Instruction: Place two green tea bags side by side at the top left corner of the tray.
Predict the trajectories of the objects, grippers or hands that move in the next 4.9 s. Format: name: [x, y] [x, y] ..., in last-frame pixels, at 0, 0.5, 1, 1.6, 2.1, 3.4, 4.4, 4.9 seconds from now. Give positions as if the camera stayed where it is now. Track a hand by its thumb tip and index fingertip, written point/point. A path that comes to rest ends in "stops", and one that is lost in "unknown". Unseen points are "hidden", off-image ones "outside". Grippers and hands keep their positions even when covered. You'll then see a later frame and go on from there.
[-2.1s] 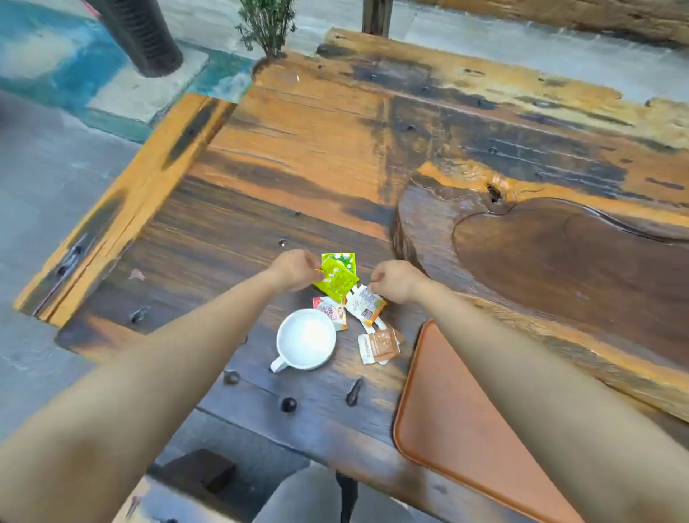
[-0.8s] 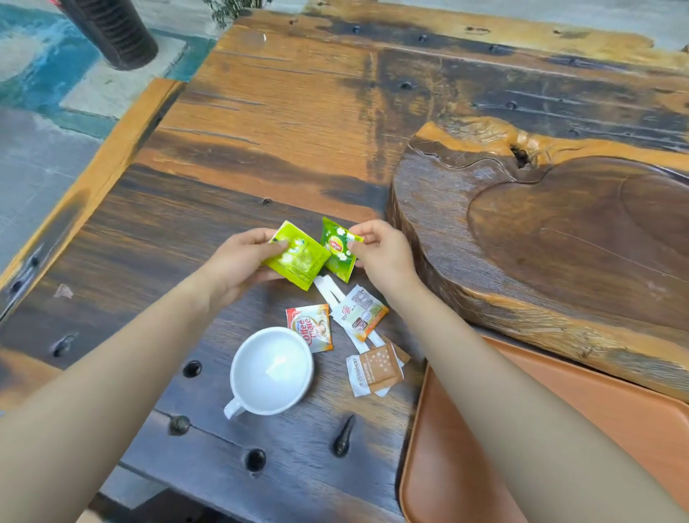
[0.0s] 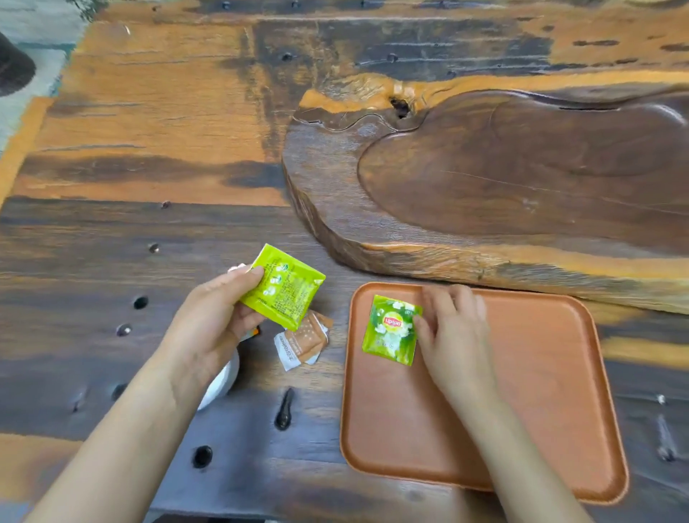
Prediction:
green Lipton tea bag: [392, 329] [389, 320] [412, 302] [412, 302] [412, 302] [400, 313] [392, 316] [392, 316]
green Lipton tea bag: [283, 286] [311, 292] [374, 309] [397, 316] [436, 336] [430, 322] [436, 322] [439, 321]
Coffee-mate creamer packet: [248, 332] [248, 332] [248, 332] [248, 332] [248, 332] [248, 332] [248, 332] [268, 292]
left hand: [262, 270]/[273, 269] [287, 274]/[297, 272] [353, 288]/[372, 286] [384, 318]/[404, 302] [404, 330]/[413, 313] [395, 339]/[395, 315] [357, 308]/[363, 288] [236, 321]/[221, 296]
right hand: [417, 321]/[422, 294] [386, 351]/[380, 308] [383, 319]/[384, 308] [414, 344]/[411, 317] [458, 309]/[458, 311] [431, 336]/[436, 307] [426, 310]/[420, 297] [275, 299]/[290, 270]

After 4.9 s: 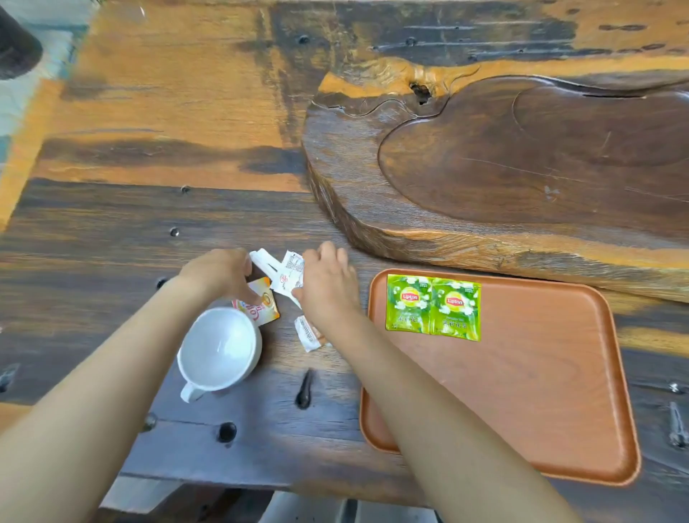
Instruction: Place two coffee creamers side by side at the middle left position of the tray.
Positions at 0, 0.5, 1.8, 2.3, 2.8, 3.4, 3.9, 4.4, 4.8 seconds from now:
Coffee-mate creamer packet: [291, 275] [308, 270] [410, 314] [414, 370] [408, 366] [408, 361] [436, 375] [436, 375] [421, 365]
Coffee-mate creamer packet: [256, 303] [257, 291] [355, 300] [323, 297] [337, 301] [350, 295] [434, 339] [508, 350] [469, 376]
left hand: [256, 304]/[241, 280] [250, 279]/[253, 278] [355, 285]/[363, 274] [313, 280]/[322, 274] [328, 284]/[336, 280] [337, 279]/[347, 271] [422, 324]/[436, 300] [434, 312]/[444, 285] [412, 372]/[414, 353]
right hand: [294, 283]/[309, 256] [312, 275]/[315, 262] [426, 316]/[433, 317] [426, 374]/[442, 382] [410, 384]/[409, 360] [410, 377]/[408, 352] [431, 325]/[438, 303] [512, 346]/[515, 338] [468, 400]/[470, 373]

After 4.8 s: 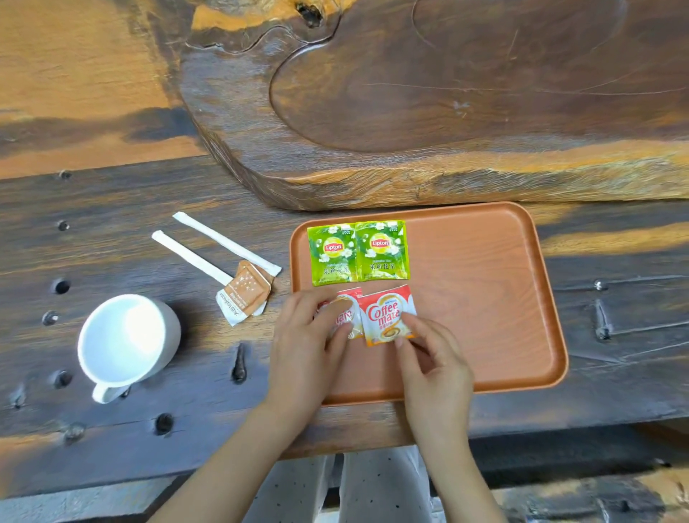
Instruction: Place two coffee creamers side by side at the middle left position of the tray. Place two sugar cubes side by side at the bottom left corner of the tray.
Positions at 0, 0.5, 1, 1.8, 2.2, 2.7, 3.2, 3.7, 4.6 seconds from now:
brown and white sugar packet: [243, 293] [243, 293] [243, 293] [239, 291] [237, 290] [178, 278] [145, 256] [214, 268] [283, 294]
brown and white sugar packet: [259, 280] [259, 280] [259, 280] hidden hidden [225, 292] [227, 270] [349, 348] [344, 371]
left hand: [345, 323]/[344, 304] [344, 323]/[349, 306] [345, 322]/[349, 305] [251, 281]/[252, 266] [246, 287]/[223, 272] [177, 275]/[170, 265] [156, 250]/[154, 242] [222, 259]/[227, 252] [282, 283]/[289, 273]
right hand: [401, 339]/[398, 313] [381, 336]/[377, 310] [377, 330]/[373, 306] [348, 291]/[340, 276] [244, 278]/[227, 261] [249, 278]/[226, 269] [234, 282]/[223, 261] [371, 343]/[357, 320] [345, 380]/[341, 360]

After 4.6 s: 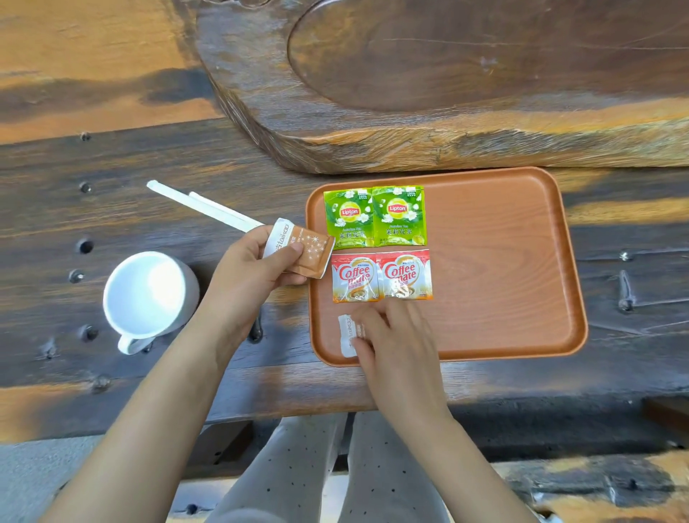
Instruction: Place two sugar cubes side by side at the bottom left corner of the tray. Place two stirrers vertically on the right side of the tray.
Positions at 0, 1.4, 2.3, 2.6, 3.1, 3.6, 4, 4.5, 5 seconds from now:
brown and white sugar packet: [300, 248] [408, 330] [404, 330] [410, 330] stops
white paper-wrapped stirrer: [239, 217] [239, 217] [239, 217] [239, 217] [245, 225] [244, 217] [264, 160] [512, 132] [481, 265]
white paper-wrapped stirrer: [200, 206] [200, 206] [200, 206] [200, 206] [218, 220] [213, 215] [215, 179] [340, 178] [329, 256]
left hand: [298, 243]/[305, 234] [359, 348]/[359, 331] [359, 347]/[360, 332] [328, 304]/[328, 293] [205, 215]/[206, 196] [198, 206]/[201, 203] [199, 186]/[195, 184] [347, 154]/[352, 156] [323, 244]/[329, 221]
right hand: [358, 342]/[355, 322] [431, 325]/[425, 326] [400, 339]/[403, 324] [399, 313]/[399, 297] [273, 221]/[265, 207] [263, 213]/[260, 212] [320, 185]/[318, 182] [514, 187]/[521, 184] [482, 296]/[485, 297]

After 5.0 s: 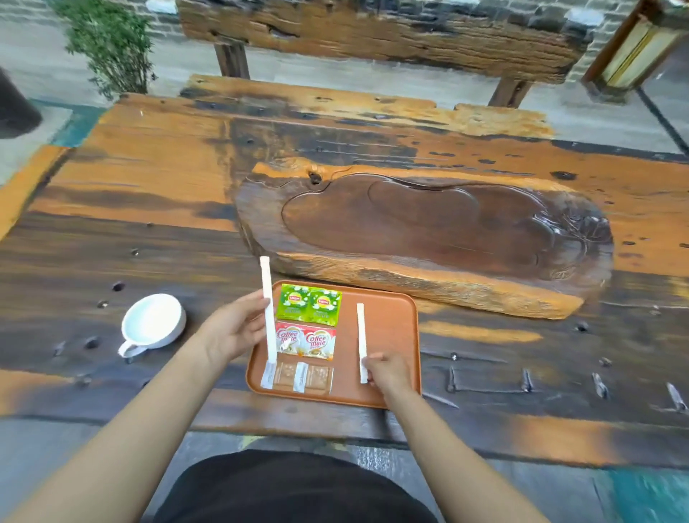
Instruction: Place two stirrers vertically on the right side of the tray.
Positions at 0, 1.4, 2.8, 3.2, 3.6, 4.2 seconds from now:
white paper-wrapped stirrer: [269, 310] [310, 331] [368, 335] [395, 347] [386, 350] [388, 353]
left hand: [268, 304]/[274, 292] [315, 325]/[317, 314] [369, 311]/[378, 304] [276, 317]/[274, 310] [261, 342]/[254, 334] [252, 347]/[257, 338]
right hand: [363, 364]/[362, 364] [358, 367]/[357, 344] [374, 340]/[358, 345] [397, 349]/[394, 353] [389, 349]/[389, 355] [397, 353]/[397, 351]

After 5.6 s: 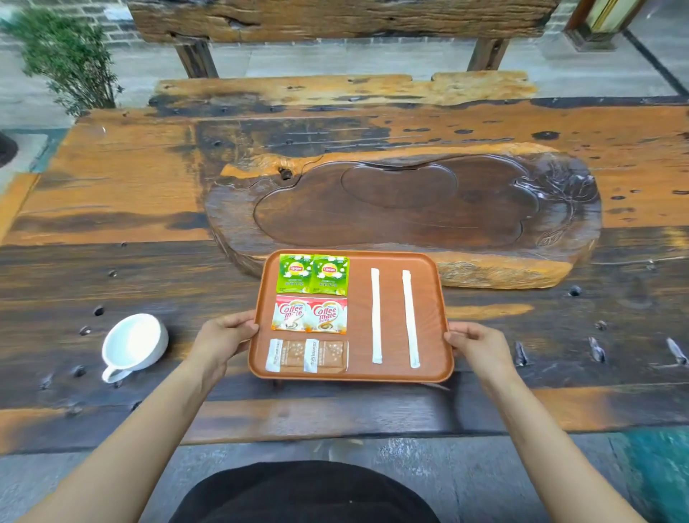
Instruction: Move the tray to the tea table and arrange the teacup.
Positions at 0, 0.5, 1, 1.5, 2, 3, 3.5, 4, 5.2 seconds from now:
brown rectangular tray: [351, 315] [384, 225] [392, 213] [394, 208] stops
white teacup: [135, 342] [135, 342] [135, 342] [135, 342] [135, 342] [135, 342] [139, 343] [187, 303] [289, 206]
left hand: [255, 327]/[261, 314] [297, 239]/[300, 232] [316, 218]/[320, 214] [319, 214]/[320, 208] [314, 219]/[312, 213] [134, 390]/[120, 390] [113, 371]/[122, 371] [160, 329]/[165, 327] [264, 207]/[265, 206]
right hand: [448, 336]/[442, 329] [470, 239]/[466, 231] [463, 226]/[459, 223] [467, 217]/[465, 215] [467, 212]/[468, 215] [237, 343]/[239, 311] [245, 341]/[243, 311] [292, 331]/[283, 308] [312, 332]/[308, 307]

